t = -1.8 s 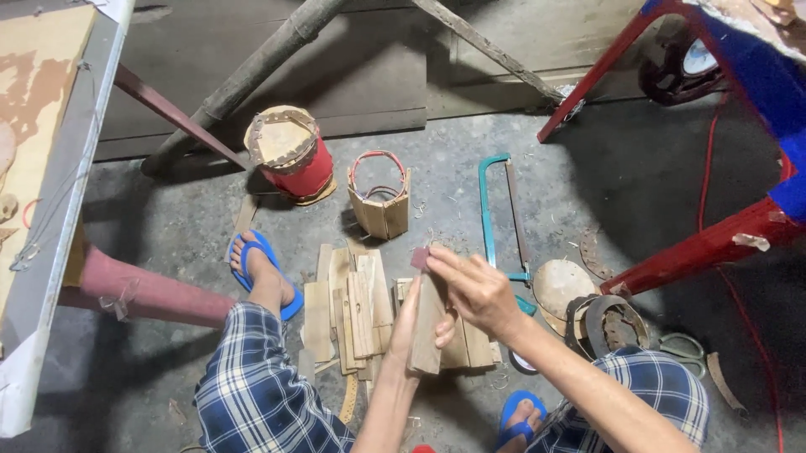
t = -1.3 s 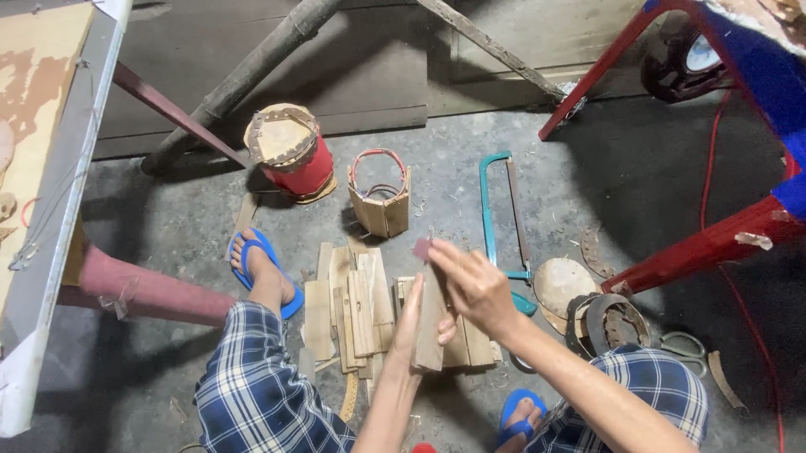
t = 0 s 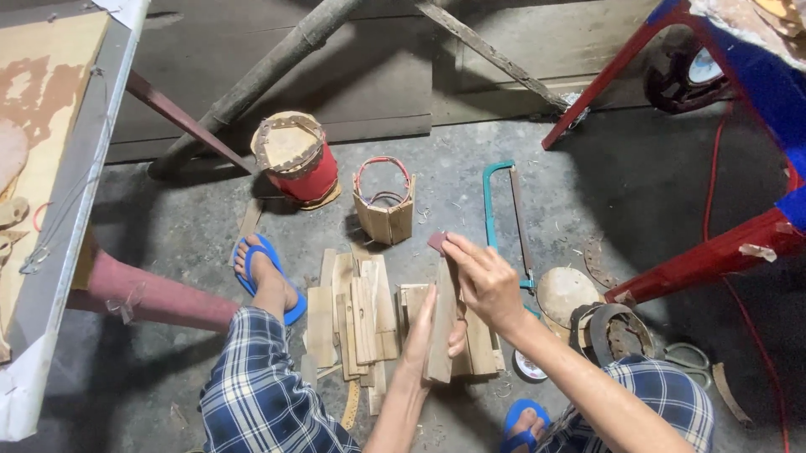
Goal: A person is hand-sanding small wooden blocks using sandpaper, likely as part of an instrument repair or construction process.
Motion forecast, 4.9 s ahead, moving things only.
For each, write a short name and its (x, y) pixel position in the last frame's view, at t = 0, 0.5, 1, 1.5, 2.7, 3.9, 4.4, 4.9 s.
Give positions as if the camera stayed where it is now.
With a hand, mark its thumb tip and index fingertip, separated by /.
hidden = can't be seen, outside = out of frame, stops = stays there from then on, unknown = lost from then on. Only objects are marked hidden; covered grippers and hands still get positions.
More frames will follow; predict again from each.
flat rectangular wooden slat: (442, 321) (443, 320) (435, 323) (441, 324) (436, 302) (444, 312) (433, 311) (423, 303)
maroon sandpaper strip: (438, 242) (438, 241) (442, 255) (436, 252) (466, 238) (462, 240) (459, 241) (416, 310)
left hand: (434, 284)/(461, 315) (433, 288)/(461, 315) (429, 283)/(459, 307) (437, 287)/(463, 302) (427, 289)/(423, 272) (438, 288)/(441, 261) (428, 285)/(457, 295) (417, 285)/(443, 292)
right hand: (463, 260)/(446, 243) (453, 256)/(443, 242) (475, 272)/(453, 253) (453, 272)/(445, 254) (485, 257)/(470, 238) (489, 256)/(467, 242) (485, 263)/(468, 236) (447, 312)/(422, 311)

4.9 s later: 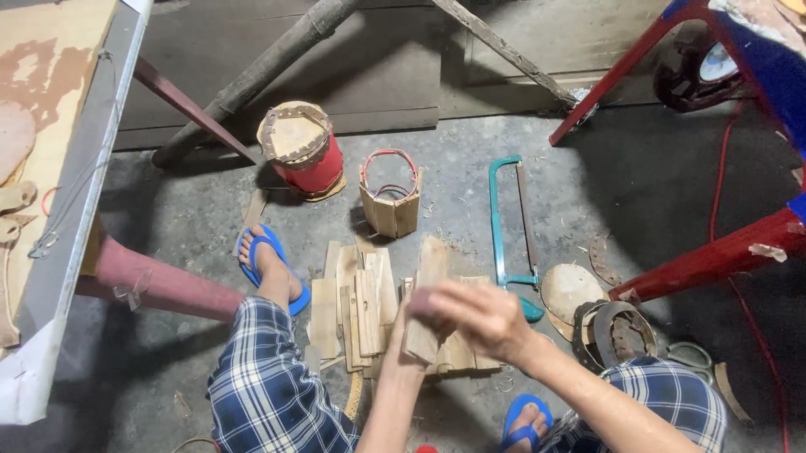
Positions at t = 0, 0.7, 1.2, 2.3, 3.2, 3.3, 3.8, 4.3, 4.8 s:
flat rectangular wooden slat: (427, 297) (447, 308) (439, 318) (445, 316) (448, 319) (453, 317) (451, 320) (444, 318) (452, 316)
maroon sandpaper strip: (422, 303) (461, 226) (444, 251) (451, 240) (453, 239) (456, 235) (452, 236) (447, 240) (484, 205)
left hand: (422, 278)/(448, 286) (442, 283)/(462, 318) (435, 279)/(453, 305) (439, 285)/(458, 291) (445, 283)/(463, 324) (452, 278)/(468, 262) (449, 285)/(468, 310) (441, 282)/(464, 284) (453, 280)/(454, 250)
right hand: (453, 306)/(427, 304) (485, 245)/(466, 227) (477, 267)/(452, 254) (483, 259)/(456, 245) (484, 258)/(461, 241) (490, 257)/(465, 237) (476, 256)/(460, 239) (466, 260)/(457, 242) (506, 231)/(489, 205)

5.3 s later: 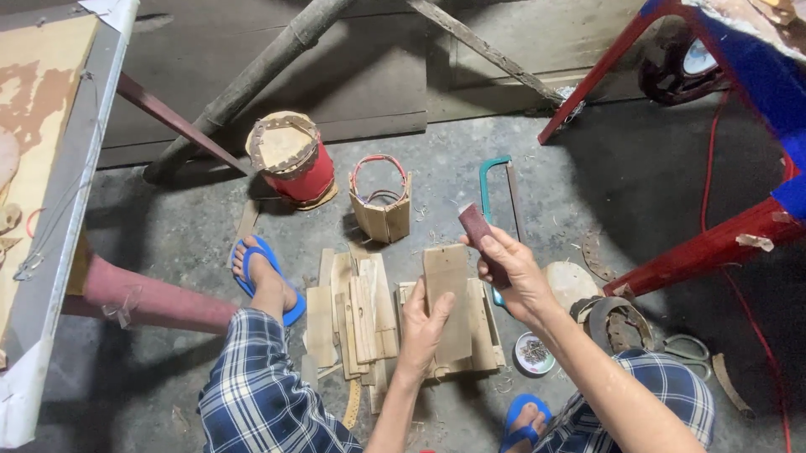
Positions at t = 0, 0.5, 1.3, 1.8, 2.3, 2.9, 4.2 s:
flat rectangular wooden slat: (448, 303) (449, 296) (394, 270) (401, 268) (404, 271) (396, 270) (446, 300)
maroon sandpaper strip: (477, 229) (472, 237) (422, 293) (422, 289) (421, 293) (431, 290) (458, 239)
left hand: (451, 293)/(446, 268) (461, 288)/(452, 263) (390, 280)/(370, 261) (403, 259)/(381, 250) (403, 271)/(383, 258) (382, 276)/(378, 263) (429, 285)/(471, 299)
right hand: (482, 239)/(468, 227) (463, 264)/(466, 237) (444, 299)/(427, 283) (442, 300)/(427, 286) (440, 302)/(426, 288) (452, 299)/(434, 288) (477, 252)/(466, 232)

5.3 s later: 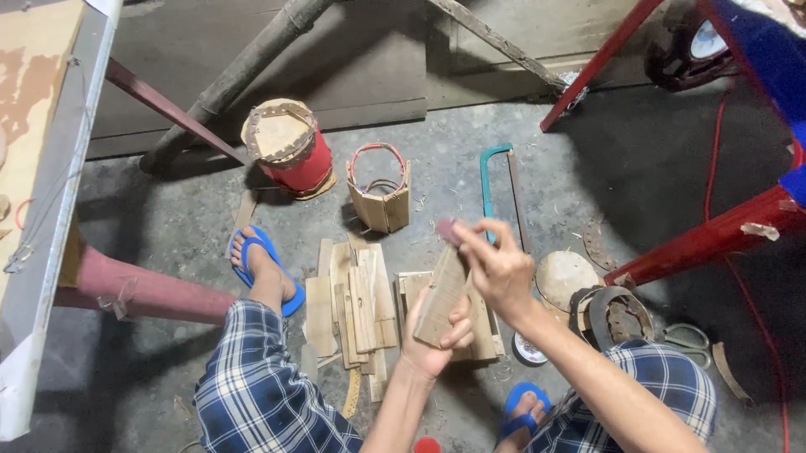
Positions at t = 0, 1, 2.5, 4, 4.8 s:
flat rectangular wooden slat: (442, 294) (437, 290) (454, 293) (386, 274) (390, 275)
maroon sandpaper strip: (448, 232) (450, 227) (483, 223) (417, 296) (420, 307)
left hand: (433, 279)/(465, 288) (424, 278)/(460, 278) (465, 296)/(472, 284) (375, 260)/(357, 259) (379, 269)/(363, 259)
right hand: (464, 245)/(459, 225) (466, 241)/(459, 222) (469, 240)/(470, 206) (442, 297)/(424, 289) (444, 308)/(428, 302)

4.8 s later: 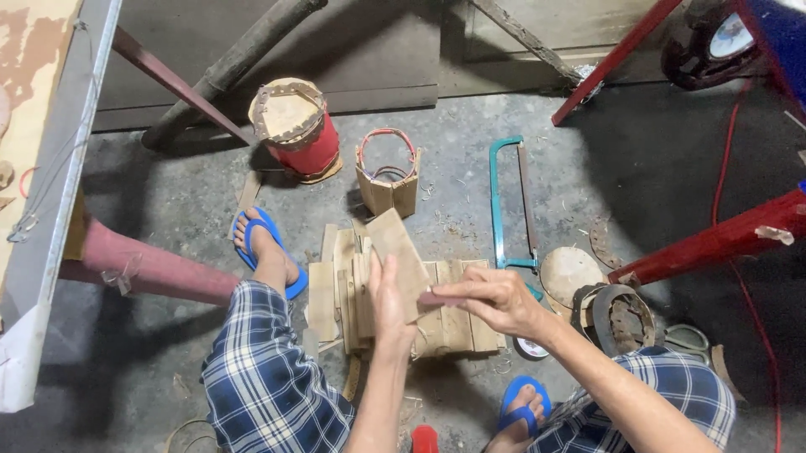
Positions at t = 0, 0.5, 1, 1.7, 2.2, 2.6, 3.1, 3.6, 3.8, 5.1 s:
flat rectangular wooden slat: (401, 264) (425, 269) (445, 281) (448, 281) (448, 277) (437, 274) (432, 273) (438, 274) (444, 278) (420, 271)
maroon sandpaper strip: (431, 298) (435, 275) (446, 238) (504, 192) (461, 223) (442, 249) (438, 257) (446, 248) (454, 233) (426, 291)
left hand: (391, 258)/(374, 247) (417, 256)/(393, 247) (440, 255)/(420, 243) (437, 265)/(430, 243) (427, 265)/(430, 244) (413, 265)/(444, 252) (404, 257)/(441, 252) (412, 261)/(449, 252) (421, 265)/(439, 247) (396, 247)/(420, 226)
right hand: (455, 300)/(439, 294) (456, 282)/(438, 272) (466, 247)/(451, 236) (513, 208)/(508, 182) (474, 241)/(466, 215) (468, 258)/(453, 243) (465, 266)/(447, 250) (469, 261)/(452, 244) (478, 247)/(464, 227) (454, 294)/(434, 283)

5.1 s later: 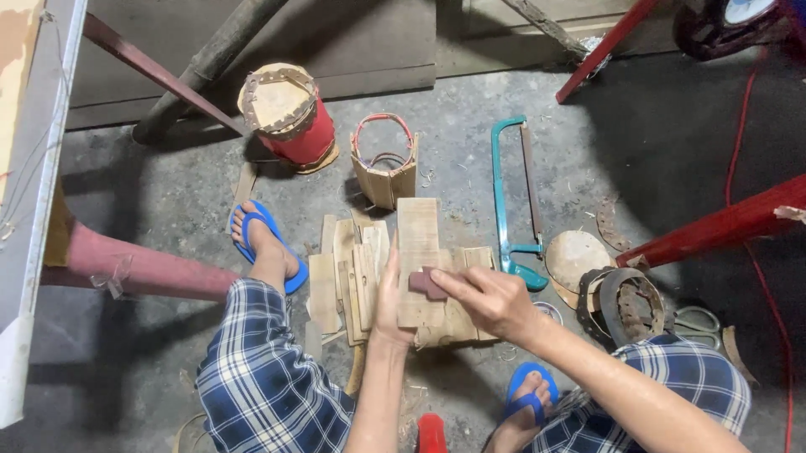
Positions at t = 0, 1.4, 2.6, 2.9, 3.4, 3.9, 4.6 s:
flat rectangular wooden slat: (419, 262) (430, 263) (450, 271) (456, 275) (453, 274) (448, 272) (443, 269)
maroon sandpaper strip: (426, 283) (440, 255) (462, 207) (468, 203) (463, 209) (458, 218) (450, 230)
left hand: (394, 238)/(418, 215) (406, 256)/(422, 238) (447, 261)/(430, 227) (450, 265)/(433, 233) (449, 264)/(434, 232) (441, 264)/(426, 232) (438, 263)/(421, 232)
right hand: (455, 285)/(433, 274) (466, 265)/(448, 249) (487, 235)/(468, 207) (491, 231)/(471, 202) (486, 238)/(467, 209) (482, 248)/(460, 220) (480, 257)/(454, 229)

